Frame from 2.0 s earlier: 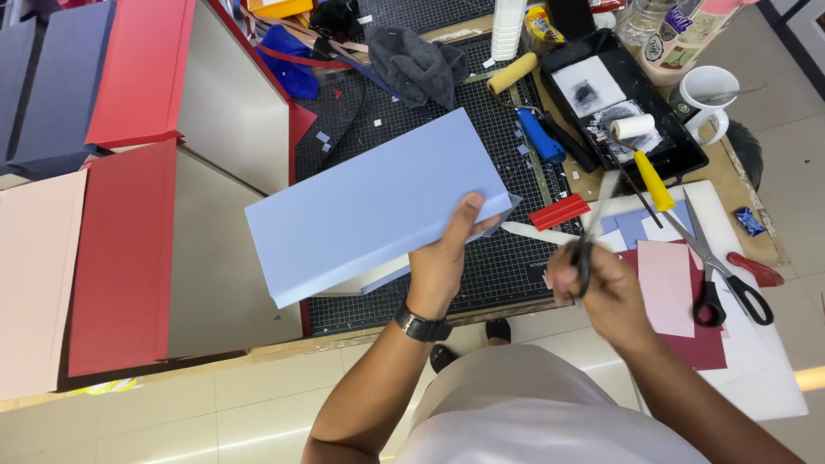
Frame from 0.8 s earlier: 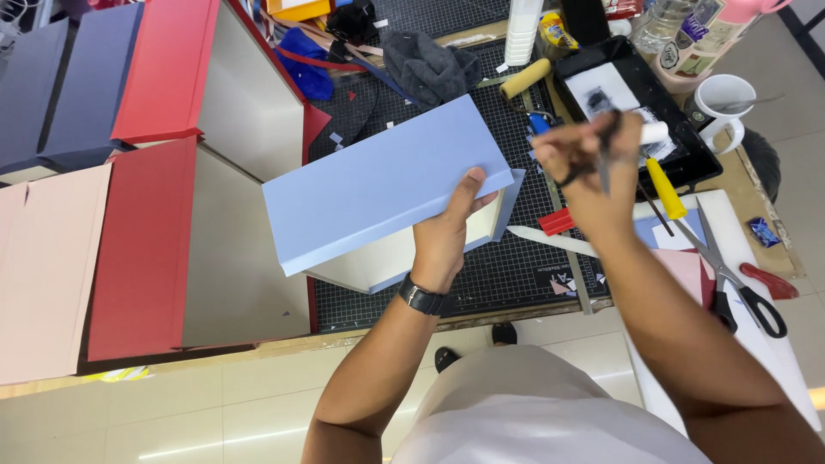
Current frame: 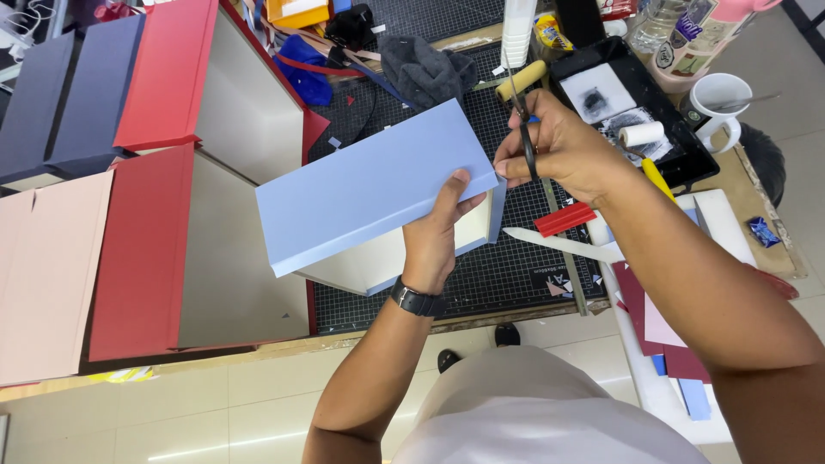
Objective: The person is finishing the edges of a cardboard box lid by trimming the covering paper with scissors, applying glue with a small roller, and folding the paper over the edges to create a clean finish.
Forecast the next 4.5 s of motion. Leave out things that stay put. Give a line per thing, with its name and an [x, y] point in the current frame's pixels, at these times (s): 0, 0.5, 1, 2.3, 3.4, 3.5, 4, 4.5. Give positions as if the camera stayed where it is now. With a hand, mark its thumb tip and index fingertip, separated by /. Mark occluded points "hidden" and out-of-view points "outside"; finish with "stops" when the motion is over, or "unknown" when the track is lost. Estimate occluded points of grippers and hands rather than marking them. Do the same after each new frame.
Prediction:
light blue cardboard box lid: [382, 200] [380, 199] [379, 200] [377, 200] [377, 201] [378, 200] [377, 199] [357, 210]
small black-handled scissors: [523, 129] [521, 131] [529, 126] [533, 134] [537, 142] [535, 145] [549, 156] [618, 207]
left hand: [465, 173]/[440, 152] [464, 177]/[438, 156] [465, 177]/[440, 157] [463, 177]/[441, 160] [463, 180]/[441, 165] [464, 179]/[441, 165] [464, 172]/[446, 159] [337, 313]/[321, 281]
right hand: [498, 173]/[511, 126] [497, 178]/[507, 134] [499, 177]/[512, 139] [498, 178]/[517, 136] [502, 183]/[519, 145] [499, 185]/[519, 146] [502, 177]/[533, 149] [543, 210]/[568, 194]

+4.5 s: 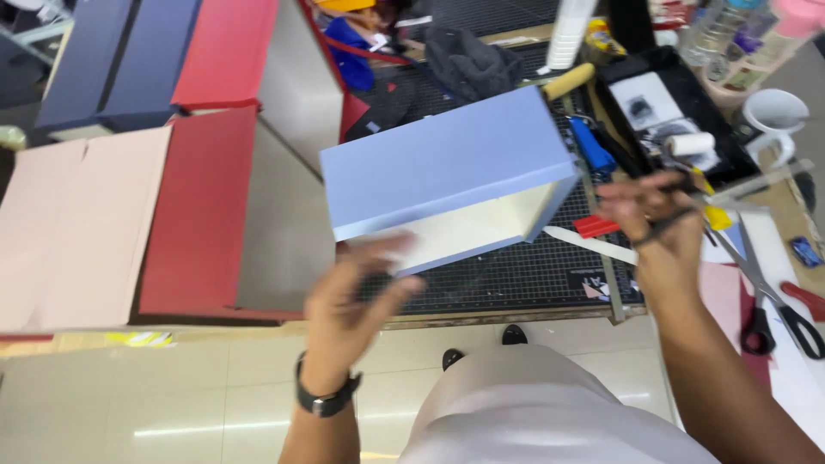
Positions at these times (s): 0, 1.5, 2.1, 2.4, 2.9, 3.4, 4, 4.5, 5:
light blue cardboard box lid: [449, 180] [460, 188] [463, 190] [463, 192] [462, 193] [465, 193] [464, 196] [475, 186] [496, 182]
small black-handled scissors: [703, 202] [457, 317] [458, 320] [459, 321] [458, 323] [465, 319] [467, 255] [482, 241] [631, 204]
left hand: [417, 284]/[404, 250] [398, 274]/[388, 249] [400, 276]/[393, 253] [398, 277]/[393, 255] [398, 278]/[393, 257] [399, 277]/[395, 257] [381, 268]/[393, 266] [437, 255]/[412, 234] [442, 256]/[405, 224]
right hand: [619, 201]/[645, 187] [451, 352]/[464, 364] [450, 356]/[472, 373] [454, 357]/[466, 370] [450, 358]/[475, 377] [457, 355]/[487, 369] [441, 299]/[462, 269] [458, 292]/[469, 263] [585, 266]/[602, 253]

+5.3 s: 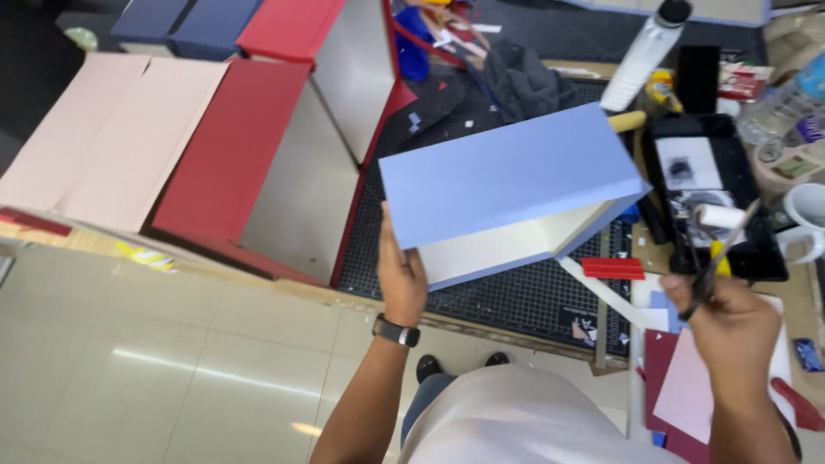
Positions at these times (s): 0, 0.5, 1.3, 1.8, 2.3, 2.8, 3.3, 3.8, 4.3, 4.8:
light blue cardboard box lid: [512, 193] [497, 196] [488, 206] [488, 206] [474, 201] stops
small black-handled scissors: [715, 264] [647, 326] [630, 268] [628, 264] [645, 254] [653, 265] stops
white bone folder: [608, 294] [608, 294] [608, 294] [608, 294] [608, 294] [626, 219] [614, 131] [588, 161] [603, 163] [584, 165]
left hand: [406, 244]/[381, 206] [469, 88]/[463, 67] [555, 184]/[572, 162] [575, 158]/[564, 151] [578, 206]/[569, 180] [581, 191]/[572, 176] [576, 196]/[570, 180] stops
right hand: [671, 282]/[681, 272] [626, 332]/[645, 364] [630, 290]/[633, 286] [629, 281]/[631, 279] [624, 267]/[626, 264] [616, 248]/[623, 245] [623, 169]/[614, 142] [583, 197]/[591, 163] [584, 197]/[609, 163] [580, 205]/[590, 165]

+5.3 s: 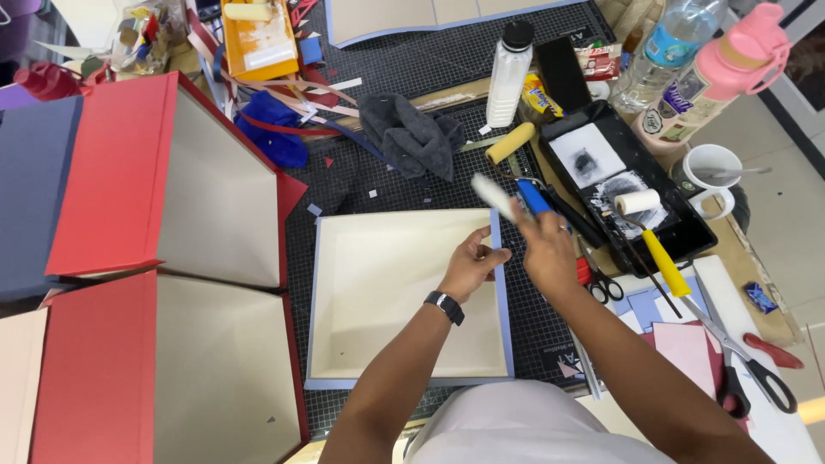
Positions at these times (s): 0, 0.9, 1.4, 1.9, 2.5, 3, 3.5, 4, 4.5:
light blue cardboard box lid: [407, 298] [416, 291] [419, 292] [416, 293] [417, 291] [420, 289] stops
white bone folder: [496, 198] [578, 276] stops
yellow-handled white glue roller: [657, 249] [657, 249] [657, 249] [652, 236] [653, 203] [615, 177] [645, 172] [670, 208] [659, 190]
left hand: [509, 250]/[490, 230] [478, 243]/[478, 227] [528, 277]/[524, 237] [521, 262]/[518, 242] [524, 263]/[515, 247] [525, 261]/[516, 246] stops
right hand: [531, 234]/[514, 204] [510, 296]/[520, 260] [521, 288]/[520, 285] [656, 249]/[670, 236] [653, 214]/[657, 202] [620, 185]/[616, 181] [655, 168]/[652, 173] [684, 200]/[690, 213] [672, 188]/[674, 201]

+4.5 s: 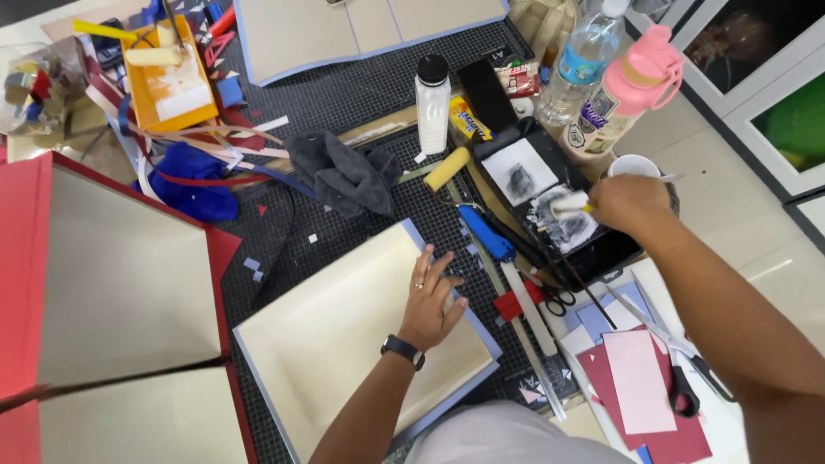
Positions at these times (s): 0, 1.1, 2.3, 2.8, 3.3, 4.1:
light blue cardboard box lid: [365, 339] [366, 349] [372, 345] [380, 346] [379, 344] [368, 344]
yellow-handled white glue roller: [588, 208] [440, 332] [393, 253] [395, 261] [389, 243] [429, 305]
left hand: [463, 296]/[463, 284] [383, 189]/[409, 196] [362, 178]/[398, 189] [364, 176]/[395, 189] [363, 176]/[394, 190] [361, 182]/[404, 190]
right hand: [598, 205]/[603, 217] [486, 337]/[474, 330] [430, 263]/[429, 245] [447, 263]/[439, 248] [440, 249]/[435, 228] [485, 314]/[471, 290]

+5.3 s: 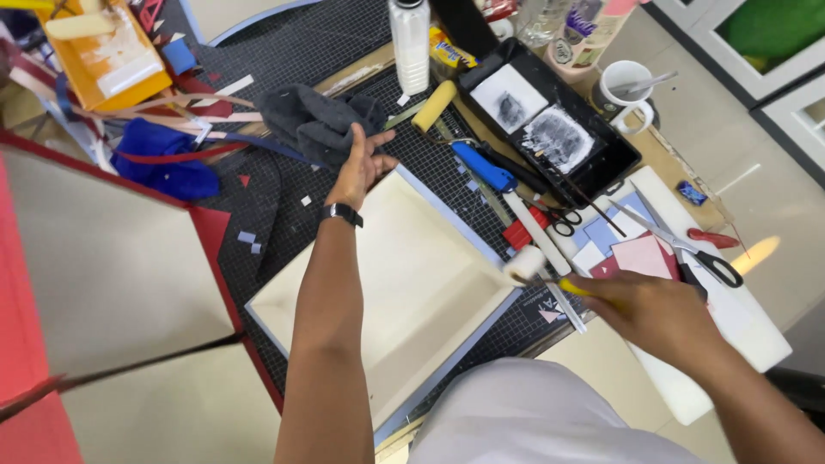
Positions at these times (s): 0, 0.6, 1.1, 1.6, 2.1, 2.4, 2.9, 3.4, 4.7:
light blue cardboard box lid: [384, 299] [381, 294] [382, 295] [385, 291] [385, 291] [385, 291] [389, 294] [350, 306] [347, 343]
yellow-handled white glue roller: [562, 284] [579, 280] [623, 203] [592, 171] [583, 164] stops
dark gray cloth: [318, 122] [318, 122] [318, 122] [318, 122] [330, 129] [319, 131] [329, 135] [365, 104] [417, 303]
left hand: [351, 127]/[394, 131] [352, 124]/[392, 129] [344, 122]/[389, 125] [361, 156]/[326, 104] [329, 148]/[326, 116] [379, 226]/[385, 215] [481, 326]/[480, 287] [451, 368]/[461, 341] [444, 428]/[450, 405]
right hand: [590, 301]/[572, 280] [607, 300]/[590, 280] [634, 222]/[631, 201] [603, 188]/[602, 169] [537, 174]/[536, 161] [432, 136]/[434, 132] [351, 146]/[359, 140] [371, 5]/outside [416, 291]/[392, 267]

